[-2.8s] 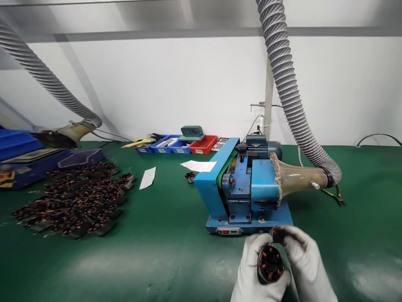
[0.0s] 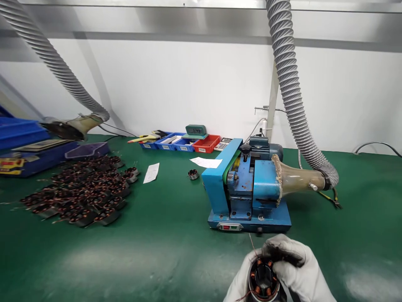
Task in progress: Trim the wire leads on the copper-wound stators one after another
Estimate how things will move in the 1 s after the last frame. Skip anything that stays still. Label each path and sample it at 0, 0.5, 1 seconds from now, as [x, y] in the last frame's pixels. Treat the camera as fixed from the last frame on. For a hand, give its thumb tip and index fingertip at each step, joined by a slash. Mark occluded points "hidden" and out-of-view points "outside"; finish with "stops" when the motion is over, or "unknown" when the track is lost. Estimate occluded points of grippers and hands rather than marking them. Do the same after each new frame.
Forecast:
copper-wound stator: [263, 280] [272, 277] [262, 232]
right hand: [266, 275]/[263, 254] [268, 257]/[269, 254] [259, 234]/[261, 220]

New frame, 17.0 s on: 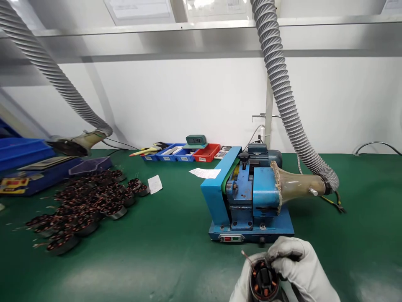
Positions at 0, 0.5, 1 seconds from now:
copper-wound stator: [264, 281] [275, 282] [263, 229]
right hand: [270, 266]/[269, 262] [285, 234]/[283, 233] [258, 233]/[264, 218]

